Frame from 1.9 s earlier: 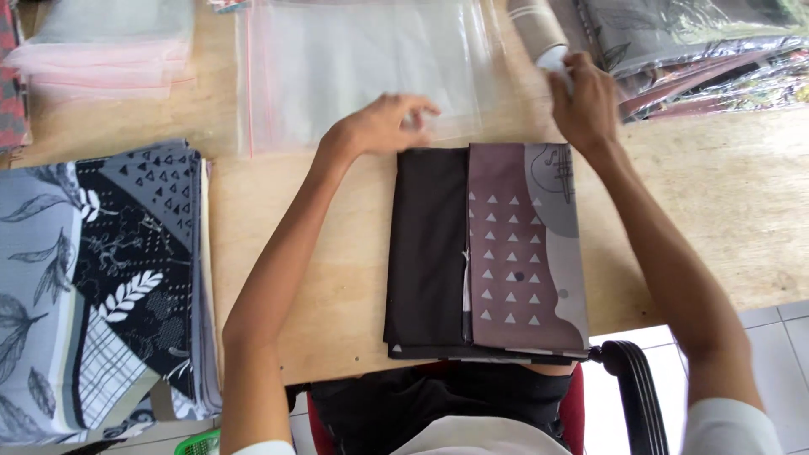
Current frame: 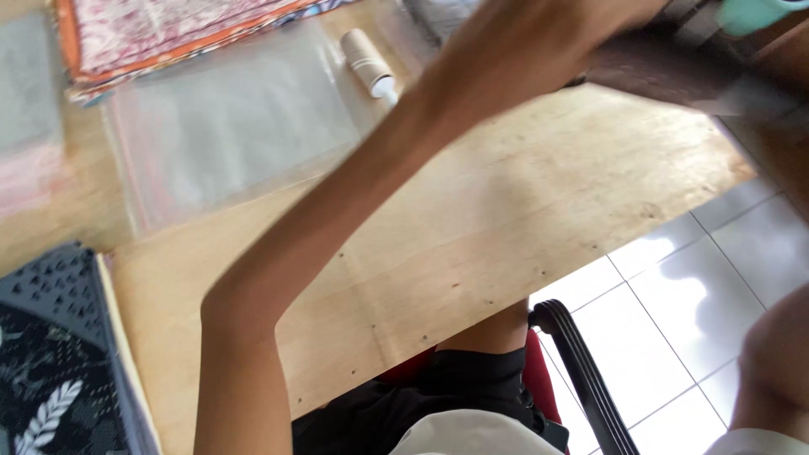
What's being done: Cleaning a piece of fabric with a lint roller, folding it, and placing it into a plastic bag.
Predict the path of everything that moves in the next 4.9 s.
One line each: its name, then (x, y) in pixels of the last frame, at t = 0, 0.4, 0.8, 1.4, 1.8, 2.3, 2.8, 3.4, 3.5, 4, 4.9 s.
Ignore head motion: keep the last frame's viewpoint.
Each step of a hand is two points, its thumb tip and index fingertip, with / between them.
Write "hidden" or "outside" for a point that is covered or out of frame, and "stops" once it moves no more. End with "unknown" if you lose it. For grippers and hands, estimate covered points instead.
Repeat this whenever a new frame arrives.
black, mauve and grey fabric: (670, 66) (551, 172) stops
clear plastic zip bag: (234, 126) (234, 126) (234, 126) (234, 126) (226, 117) (216, 126) (224, 147) (234, 195) (248, 202) (276, 264) (270, 246)
left hand: (597, 34)/(582, 66) (453, 219)/(477, 202) (314, 152)/(291, 106) (205, 149)/(142, 135) (156, 162)/(121, 149) (129, 148)/(133, 147) (193, 205)/(175, 207) (252, 216)/(214, 232) (253, 228)/(218, 243) (228, 233)/(229, 230) (341, 303)/(343, 272)
right hand: (742, 95)/(750, 124) (538, 255)/(542, 223) (419, 143)/(425, 136) (274, 143)/(256, 118) (280, 130)/(256, 122) (218, 159)/(217, 141) (232, 203)/(236, 199) (273, 262)/(244, 241) (284, 243)/(264, 223) (387, 305)/(387, 297) (330, 367)/(290, 325)

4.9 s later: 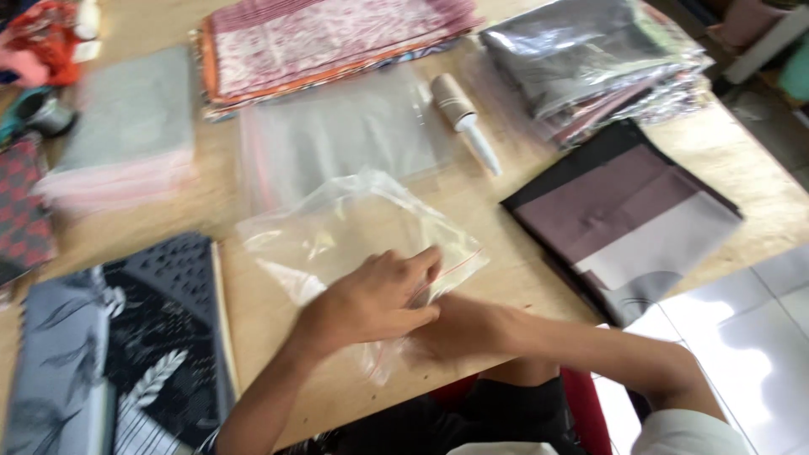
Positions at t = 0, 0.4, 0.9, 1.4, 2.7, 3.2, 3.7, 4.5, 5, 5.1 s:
black, mauve and grey fabric: (622, 217) (622, 217) (623, 200) (638, 198) (574, 242) (577, 268) (619, 256) (549, 289) (504, 275) (503, 274)
left hand: (434, 305)/(434, 278) (497, 259)/(512, 225) (559, 270)/(596, 230) (605, 201)/(623, 195) (613, 328)/(607, 357) (627, 342)/(633, 336) (670, 350)/(700, 338) (505, 229)/(528, 214) (457, 215)/(448, 173) (451, 211)/(450, 176)
right hand: (414, 364)/(377, 323) (555, 312)/(565, 245) (606, 261)/(602, 255) (581, 299)/(564, 268) (577, 244)/(581, 232) (590, 260)/(593, 249) (614, 258)/(618, 249) (650, 245)/(657, 247) (555, 232)/(554, 225) (556, 229)/(555, 225)

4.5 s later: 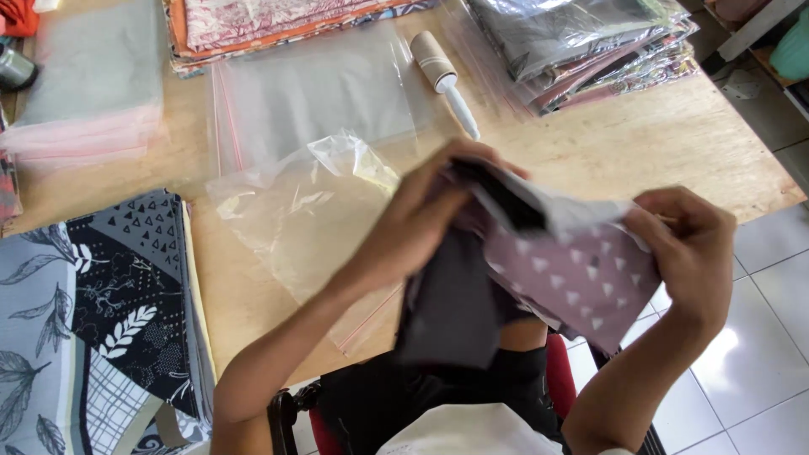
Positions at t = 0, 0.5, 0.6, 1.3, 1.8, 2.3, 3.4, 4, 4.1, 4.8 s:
black, mauve and grey fabric: (525, 259) (482, 246) (482, 245) (482, 243) (474, 252) (495, 242) (519, 243) (491, 189) (511, 187) (453, 275)
clear plastic zip bag: (316, 227) (316, 227) (316, 227) (316, 227) (316, 227) (316, 227) (316, 227) (326, 209) stops
left hand: (471, 187)/(495, 171) (438, 184)/(430, 141) (432, 180)/(432, 145) (420, 205)/(420, 169) (448, 187)/(463, 150) (463, 168)/(469, 157) (430, 234)/(443, 213) (400, 275)/(394, 270) (399, 267)/(391, 276) (384, 265)/(391, 264)
right hand: (621, 213)/(628, 215) (533, 202)/(533, 196) (534, 199)/(534, 196) (530, 263)/(527, 254) (526, 236)/(526, 215) (552, 190)/(548, 188) (464, 263)/(467, 247) (509, 213)/(498, 189) (535, 210)/(519, 189) (475, 255)/(490, 264)

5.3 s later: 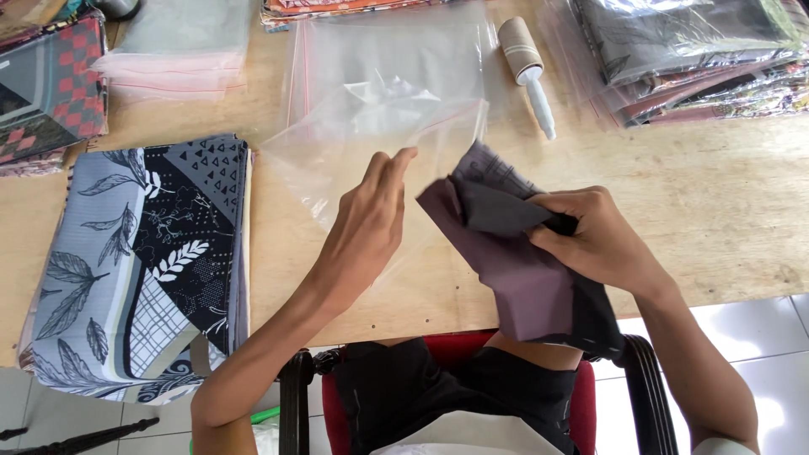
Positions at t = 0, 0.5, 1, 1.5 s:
black, mauve and grey fabric: (518, 246) (500, 230) (439, 190) (413, 153)
clear plastic zip bag: (373, 158) (398, 135) (387, 154) (413, 165)
left hand: (393, 192)/(421, 151) (443, 193)/(482, 150) (480, 204)/(512, 171) (441, 236)/(466, 200)
right hand: (539, 231)/(520, 223) (493, 186)/(502, 197) (441, 176)/(442, 168) (419, 127)/(412, 104)

